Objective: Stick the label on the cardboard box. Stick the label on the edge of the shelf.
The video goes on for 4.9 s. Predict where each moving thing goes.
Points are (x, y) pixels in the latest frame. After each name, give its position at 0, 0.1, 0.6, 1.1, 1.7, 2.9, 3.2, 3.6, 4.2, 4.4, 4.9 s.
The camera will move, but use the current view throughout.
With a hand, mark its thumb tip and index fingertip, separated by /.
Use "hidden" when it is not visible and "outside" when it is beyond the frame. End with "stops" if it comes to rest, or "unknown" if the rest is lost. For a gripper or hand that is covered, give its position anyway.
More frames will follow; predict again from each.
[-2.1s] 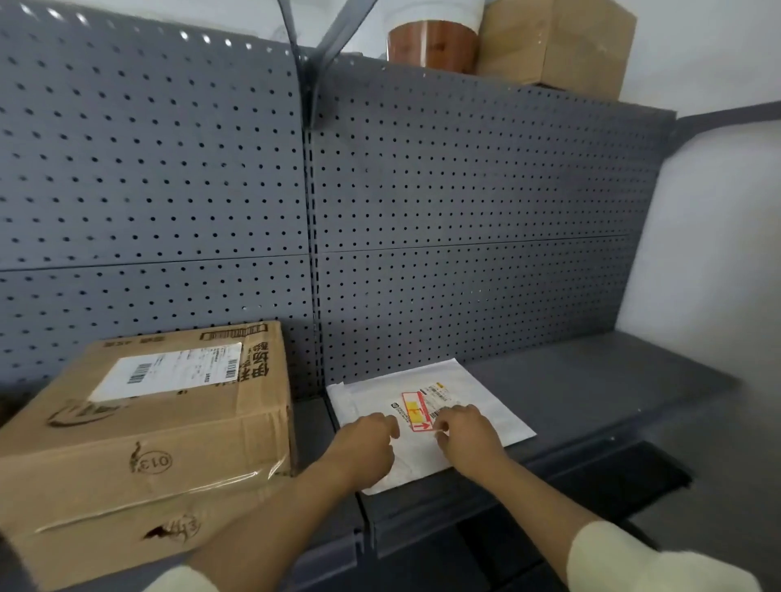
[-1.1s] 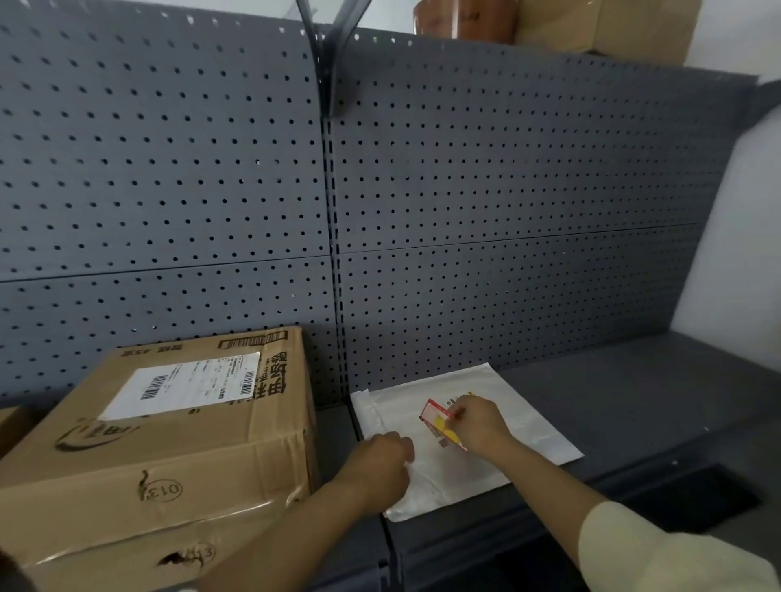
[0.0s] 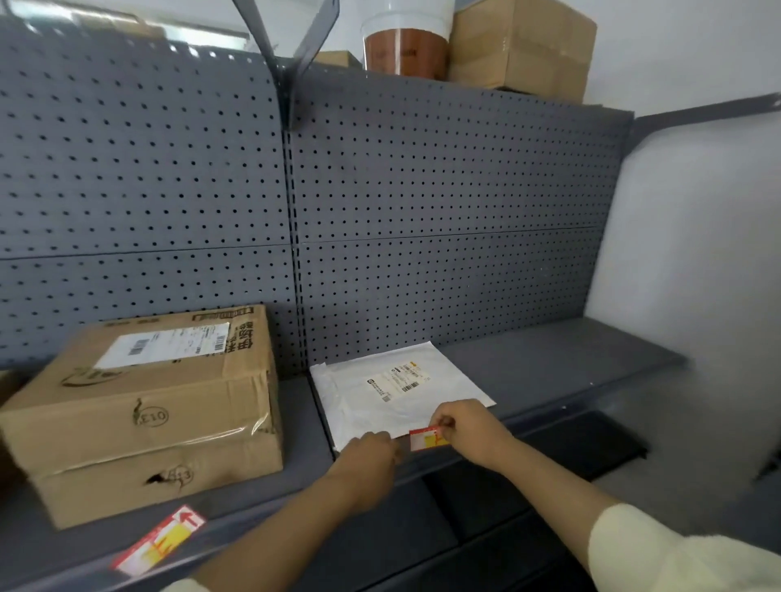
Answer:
red and yellow label F: (427, 438) (430, 445) (419, 439) (406, 431) (411, 455) (409, 469) (406, 470) (399, 474) (414, 469) stops
red and yellow label E: (159, 541) (159, 541) (159, 541) (159, 541) (159, 541) (159, 541) (159, 541) (159, 541) (173, 536) (160, 545) (172, 549)
left hand: (387, 460)/(396, 451) (386, 470)/(395, 461) (383, 479)/(395, 453) (381, 484)/(395, 466) (374, 485)/(391, 461) (381, 458)/(384, 442) (378, 462)/(381, 444) (355, 468)/(361, 452) (129, 573)/(150, 528) outside/(118, 538) outside/(134, 542)
right hand: (444, 426)/(432, 427) (446, 430)/(433, 433) (438, 430)/(426, 429) (422, 427)/(412, 423) (435, 447)/(412, 428) (439, 469)/(421, 451) (430, 469)/(410, 450) (408, 446)/(390, 433) (227, 525)/(201, 510) (195, 530)/(155, 496) (195, 575)/(168, 519)

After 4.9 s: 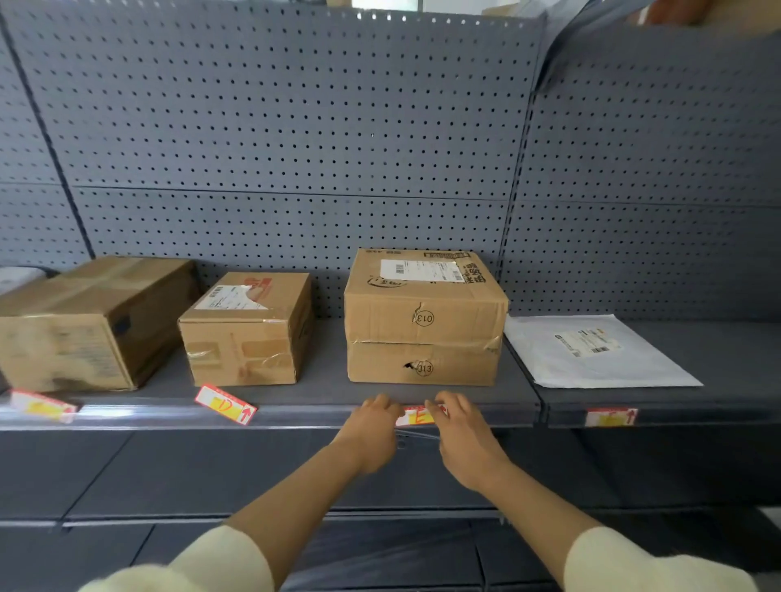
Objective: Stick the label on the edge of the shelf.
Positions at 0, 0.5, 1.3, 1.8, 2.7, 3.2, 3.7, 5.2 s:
red and yellow label E: (415, 416) (416, 417) (415, 419) (442, 418) (442, 418) (442, 418) (442, 418) hidden
red and yellow label D: (226, 405) (226, 405) (226, 405) (226, 405) (224, 405) (219, 414) (220, 420) (200, 418)
left hand: (389, 429)/(401, 401) (394, 424)/(403, 401) (392, 425)/(402, 402) (353, 441)/(362, 406) (184, 411)/(209, 369) (181, 419)/(214, 393) (187, 434)/(222, 397) outside/(35, 397)
right hand: (447, 433)/(428, 391) (453, 431)/(430, 399) (448, 433)/(428, 405) (404, 427)/(384, 407) (238, 413)/(236, 397) (241, 412)/(233, 399) (243, 417)/(231, 407) (59, 416)/(56, 409)

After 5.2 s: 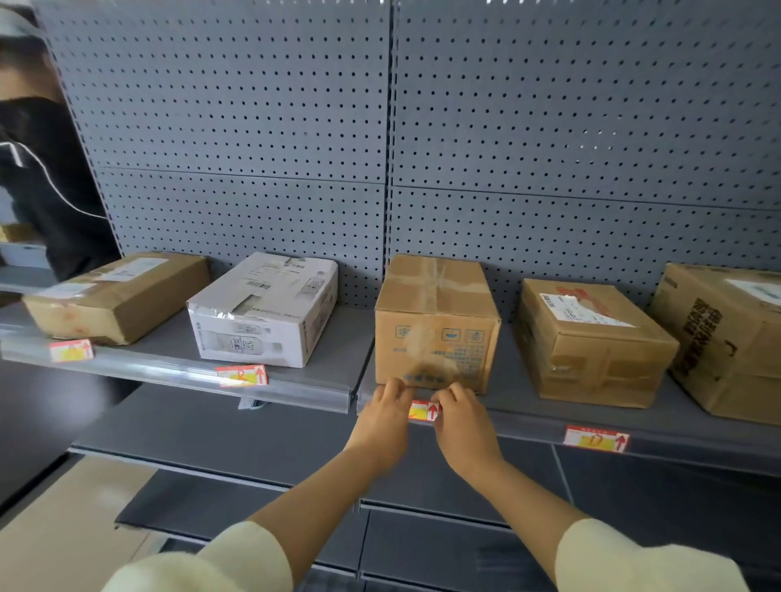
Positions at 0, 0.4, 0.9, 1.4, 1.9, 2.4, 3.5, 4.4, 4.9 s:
left hand: (390, 419)/(410, 391) (386, 418)/(405, 391) (398, 423)/(415, 396) (399, 430)/(420, 398) (360, 427)/(383, 393) (207, 400)/(235, 369) (199, 386)/(228, 363) (201, 386)/(227, 367) (182, 394)/(210, 371)
right hand: (440, 414)/(433, 406) (455, 411)/(442, 404) (455, 412)/(443, 404) (453, 439)/(440, 423) (414, 431)/(400, 420) (257, 376)/(247, 372) (247, 398)/(240, 379) (241, 392)/(239, 375) (280, 368)/(264, 367)

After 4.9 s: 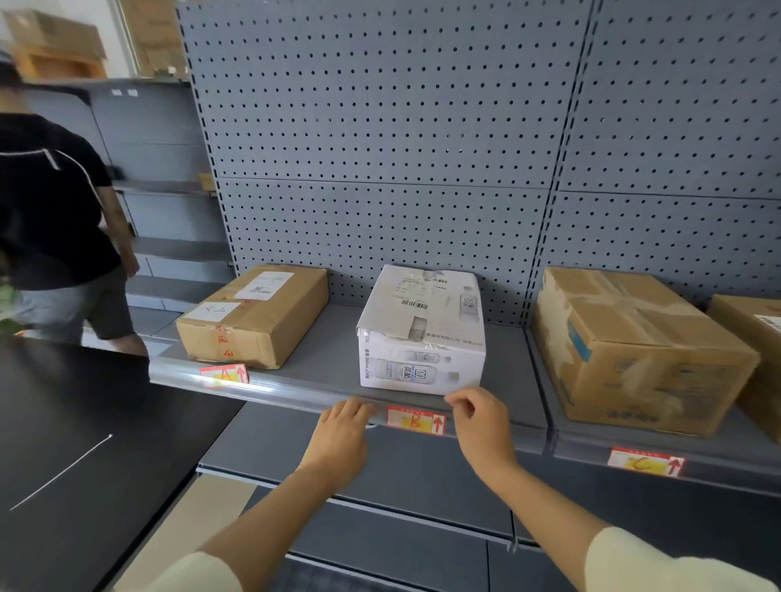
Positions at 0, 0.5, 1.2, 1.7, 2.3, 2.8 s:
left hand: (357, 430)/(378, 402) (305, 425)/(319, 399) (195, 379)/(208, 360) (197, 379)/(215, 362) (193, 383)/(219, 367) (204, 377)/(221, 364)
right hand: (463, 402)/(447, 401) (344, 479)/(339, 467) (229, 396)/(220, 369) stops

